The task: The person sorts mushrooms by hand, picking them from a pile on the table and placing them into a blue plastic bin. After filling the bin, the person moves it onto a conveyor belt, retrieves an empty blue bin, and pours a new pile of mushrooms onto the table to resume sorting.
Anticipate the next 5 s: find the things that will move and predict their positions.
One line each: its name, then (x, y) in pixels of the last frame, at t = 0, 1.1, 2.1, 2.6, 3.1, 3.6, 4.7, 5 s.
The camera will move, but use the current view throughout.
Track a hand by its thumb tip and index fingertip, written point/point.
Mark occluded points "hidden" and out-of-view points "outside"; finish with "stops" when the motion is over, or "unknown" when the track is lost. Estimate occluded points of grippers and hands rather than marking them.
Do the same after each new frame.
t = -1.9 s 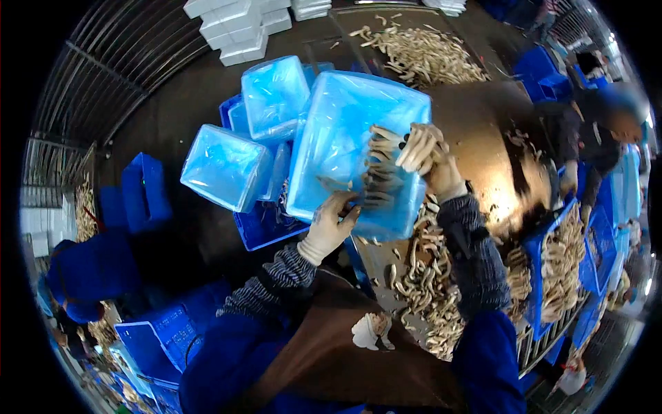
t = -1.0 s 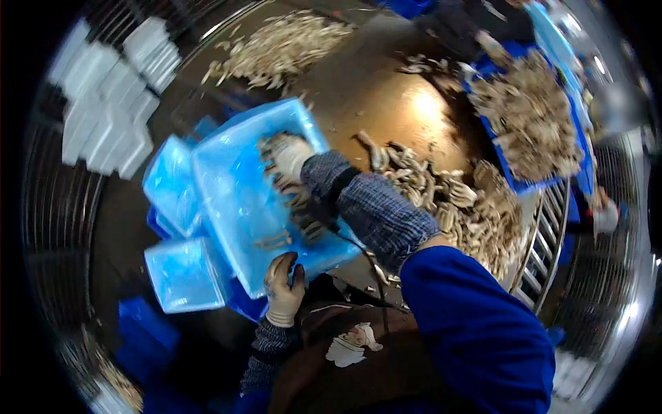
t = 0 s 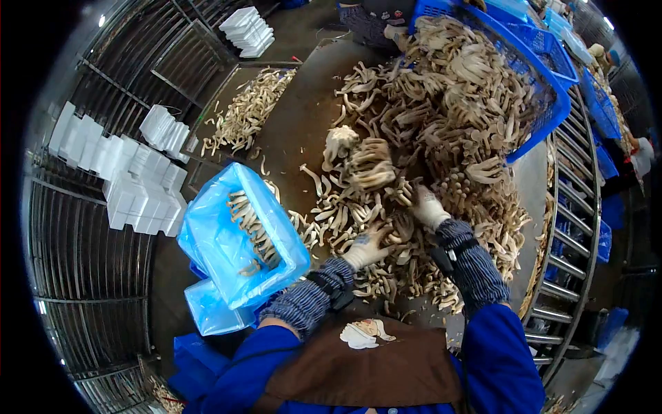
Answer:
small mushroom cluster: hidden (404, 264) (375, 258) (245, 226) (250, 220) stops
brown-capped mushroom bunch: hidden (377, 262) (319, 255) (285, 304) (263, 272) (273, 270) (328, 283) (343, 285)
blue perforated plastic basket: (491, 72) (491, 72) (491, 72) (491, 72) (491, 72) outside (471, 116) (484, 113)
left hand: (390, 246)/(387, 220) (380, 283)/(381, 237) (327, 263)/(331, 258) (290, 315)/(293, 294) (265, 284)/(271, 262) (277, 286)/(286, 261) (341, 285)/(340, 272) (355, 284)/(354, 268)
right hand: (409, 206)/(417, 181) (378, 276)/(397, 243) (375, 255)/(370, 240) (237, 234)/(236, 227) (372, 115)/(378, 85) (451, 47)/(462, 62) (551, 159)/(552, 165) (547, 191)/(541, 188)

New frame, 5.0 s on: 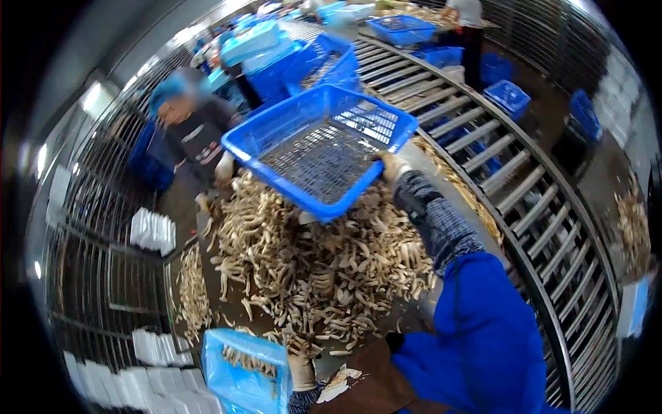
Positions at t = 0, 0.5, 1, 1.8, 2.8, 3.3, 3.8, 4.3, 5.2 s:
brown-capped mushroom bunch: (300, 347) (359, 328) (422, 371) (472, 351) (464, 317) (389, 300) (340, 307) (337, 313) (272, 341)
blue perforated plastic basket: (321, 150) (492, 192) (484, 401) (535, 317) hidden hidden hidden hidden hidden
left hand: (306, 340)/(298, 332) (368, 336)/(370, 321) (420, 381)/(425, 376) (471, 361)/(467, 351) (466, 320)/(465, 310) (390, 311)/(393, 294) (348, 324)/(325, 301) (340, 325)/(329, 307) (280, 350)/(261, 340)
right hand: (376, 153)/(371, 157) (507, 298)/(500, 285) outside (525, 342)/(520, 339) (483, 329)/(481, 323) (401, 311)/(404, 293) (344, 318)/(341, 297) (350, 309)/(344, 298) (280, 346)/(268, 336)

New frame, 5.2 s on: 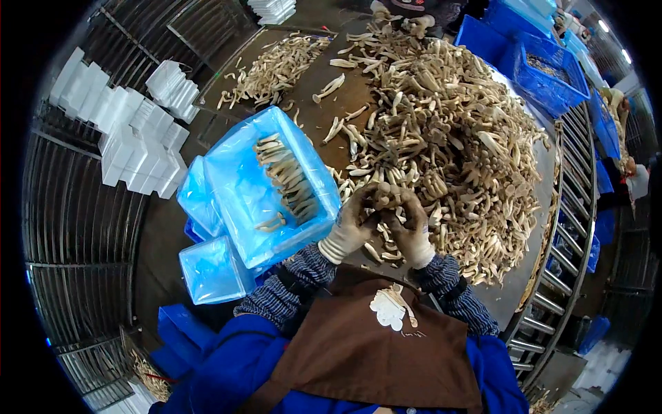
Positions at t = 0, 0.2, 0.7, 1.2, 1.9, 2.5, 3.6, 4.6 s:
brown-capped mushroom bunch: (386, 197) (378, 188) (340, 192) (271, 217) stops
large round-capped mushroom cluster: hidden hidden hidden hidden (440, 186) (404, 178) (412, 187) (421, 178)
left hand: (380, 212)/(379, 184) (374, 205)/(367, 175) (341, 195)/(337, 176) (271, 216)/(263, 206) (372, 188)/(367, 168) (397, 173)/(403, 166) (397, 174)/(411, 170) (421, 186)/(427, 176)
right hand: (389, 210)/(395, 190) (380, 203)/(382, 184) (351, 206)/(350, 182) (431, 186)/(441, 177) (445, 183)/(453, 171) (421, 192)/(433, 175) (430, 213)/(430, 191) (432, 201)/(440, 187)

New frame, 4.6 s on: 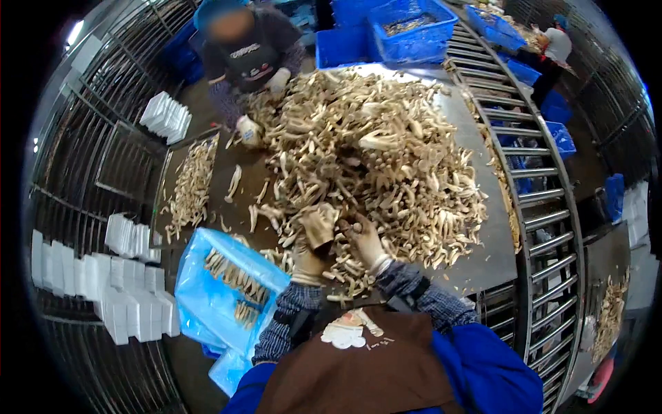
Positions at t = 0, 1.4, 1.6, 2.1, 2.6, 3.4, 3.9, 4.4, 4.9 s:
large round-capped mushroom cluster: (319, 224) (282, 257) (287, 256) (304, 260) (255, 290) (260, 322) (254, 319) (249, 318) (248, 318)
mushroom cluster with pale curved stems: hidden hidden hidden hidden hidden hidden hidden (379, 180) (386, 162)
left hand: (321, 231)/(326, 216) (247, 263)/(258, 253) (251, 277)/(253, 262) (264, 267)/(267, 257) (245, 302)/(236, 291) (236, 334)/(232, 329) (235, 316)/(235, 309) (242, 297)/(235, 288) (389, 170)/(366, 153)
right hand: (345, 233)/(348, 215) (327, 224)/(332, 206) (288, 266)/(281, 236) (305, 243)/(291, 244) (244, 303)/(240, 287) (312, 258)/(306, 253) (322, 263)/(324, 255) (387, 221)/(396, 205) (409, 171)/(402, 152)

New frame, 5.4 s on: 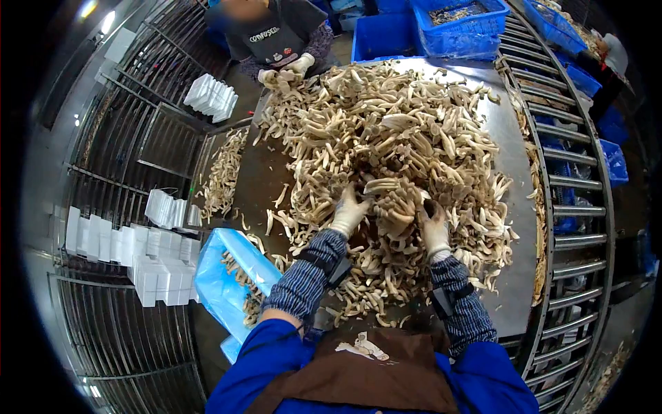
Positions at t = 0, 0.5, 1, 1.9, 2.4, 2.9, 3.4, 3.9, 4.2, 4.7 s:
mushroom cluster with pale curved stems: (397, 205) (404, 205) (410, 200) stops
left hand: (369, 197)/(355, 181) (361, 219)/(356, 213) (326, 266)/(322, 245) (310, 258)/(307, 248) (317, 255)/(306, 239) (329, 260)/(334, 255) (315, 261)/(316, 248) (295, 247)/(300, 244) (309, 246)/(308, 233) (302, 235)/(308, 225)
right hand: (428, 221)/(419, 198) (379, 238)/(403, 212) (345, 266)/(344, 248) (338, 254)/(336, 241) (347, 243)/(369, 229) (324, 272)/(341, 248) (331, 268)/(339, 257) (337, 249)/(345, 229) (356, 244)/(369, 232) (374, 267)/(392, 255)

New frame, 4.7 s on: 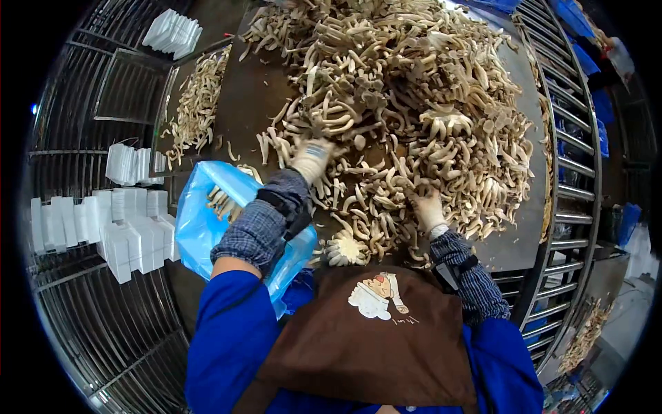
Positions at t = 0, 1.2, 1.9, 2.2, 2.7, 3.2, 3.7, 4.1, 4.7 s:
handful of loose mushrooms: hidden hidden hidden hidden hidden hidden (386, 218) (386, 218) (407, 210)
left hand: (321, 157)/(328, 145) (336, 157)/(324, 146) (369, 195)/(366, 177) (328, 259)/(331, 255) (284, 296)/(279, 293) (322, 266)/(323, 259) (358, 219)/(358, 209) (293, 300)/(288, 293) (383, 198)/(381, 177)
right hand: (408, 193)/(423, 180) (415, 192)/(409, 181) (391, 203)/(395, 192) (421, 206)/(427, 193) (452, 175)/(451, 160) (442, 210)/(464, 189) (438, 215)/(443, 200) (408, 212)/(410, 199) (438, 218)/(445, 202)

